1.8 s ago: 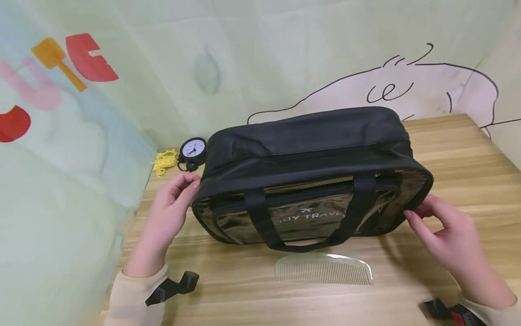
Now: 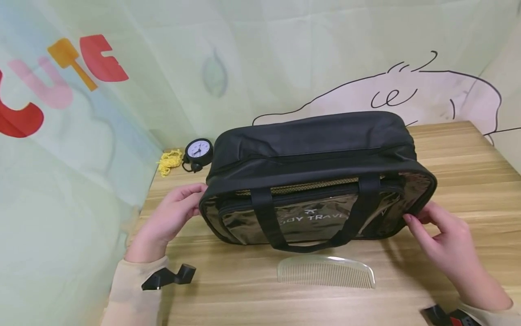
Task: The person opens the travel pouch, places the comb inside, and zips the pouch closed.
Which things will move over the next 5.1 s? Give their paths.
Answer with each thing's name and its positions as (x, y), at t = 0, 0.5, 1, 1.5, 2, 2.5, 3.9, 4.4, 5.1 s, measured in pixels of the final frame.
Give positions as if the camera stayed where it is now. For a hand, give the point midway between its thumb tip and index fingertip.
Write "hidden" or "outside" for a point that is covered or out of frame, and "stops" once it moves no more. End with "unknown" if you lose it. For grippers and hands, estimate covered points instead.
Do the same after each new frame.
left hand: (203, 195) (202, 195) (198, 195) (195, 192) (192, 187) (190, 186) (191, 180) (192, 178) (194, 173)

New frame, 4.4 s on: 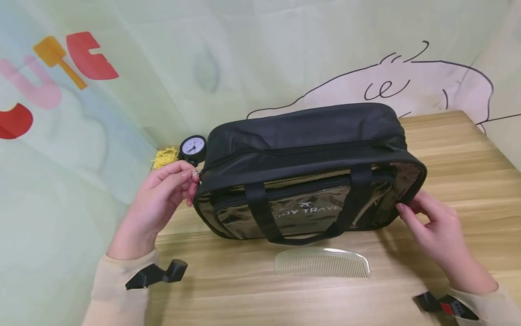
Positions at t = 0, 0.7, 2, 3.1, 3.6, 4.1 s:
left hand: (186, 176) (188, 170) (201, 157) (221, 149) (229, 149) (241, 149)

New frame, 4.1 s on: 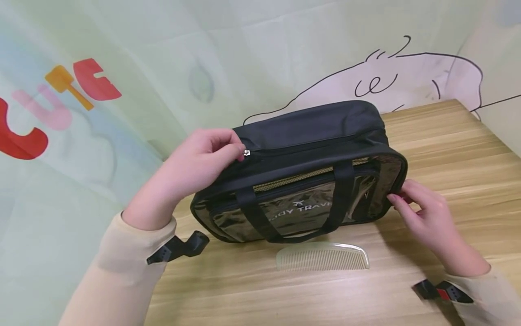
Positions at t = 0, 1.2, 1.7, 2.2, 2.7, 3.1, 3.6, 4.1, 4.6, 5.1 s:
left hand: (231, 155) (242, 159) (257, 159) (277, 154) (299, 149) (313, 147) (329, 145) (347, 136) (336, 136) (303, 166)

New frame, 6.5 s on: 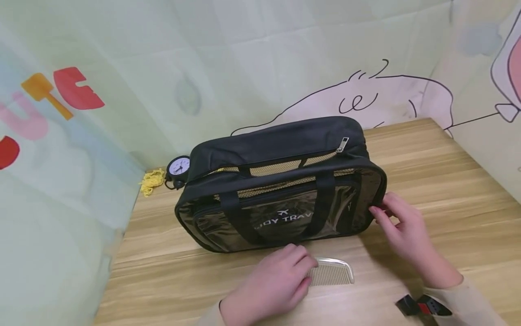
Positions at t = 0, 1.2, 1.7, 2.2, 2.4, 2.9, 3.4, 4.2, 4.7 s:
pale translucent comb: (317, 272) (313, 271) (309, 270) (310, 275) (310, 276) (313, 283) (320, 285) (319, 270) (306, 252)
left hand: (302, 270) (300, 265) (299, 267) (304, 272) (304, 273) (300, 281) (307, 284) (304, 271) (289, 256)

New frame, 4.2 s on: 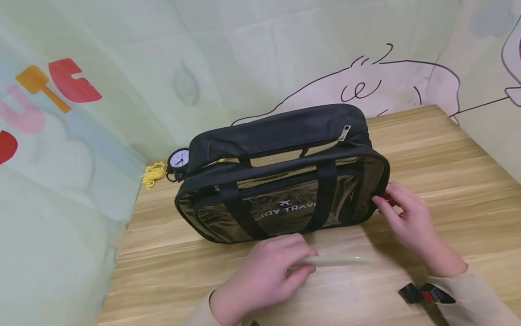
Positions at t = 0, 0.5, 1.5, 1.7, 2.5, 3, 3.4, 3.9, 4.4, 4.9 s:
pale translucent comb: (320, 261) (306, 243) (276, 210) (265, 206) (229, 187) (174, 168) (176, 163) (191, 149) (234, 145) (253, 142)
left hand: (306, 262) (290, 247) (250, 218) (240, 214) (202, 203) (154, 180) (153, 175) (163, 158) (207, 147) (226, 143)

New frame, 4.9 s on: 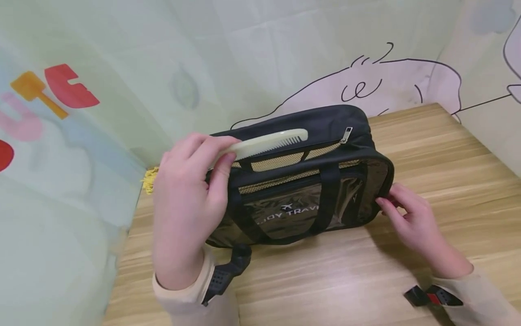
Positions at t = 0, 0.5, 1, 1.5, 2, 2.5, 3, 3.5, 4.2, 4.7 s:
pale translucent comb: (254, 147) (258, 148) (259, 155) (260, 159) (260, 161) hidden hidden hidden hidden hidden
left hand: (227, 148) (236, 149) (236, 156) (236, 156) (234, 156) (236, 155) (268, 161) (277, 156) (325, 144) (330, 129)

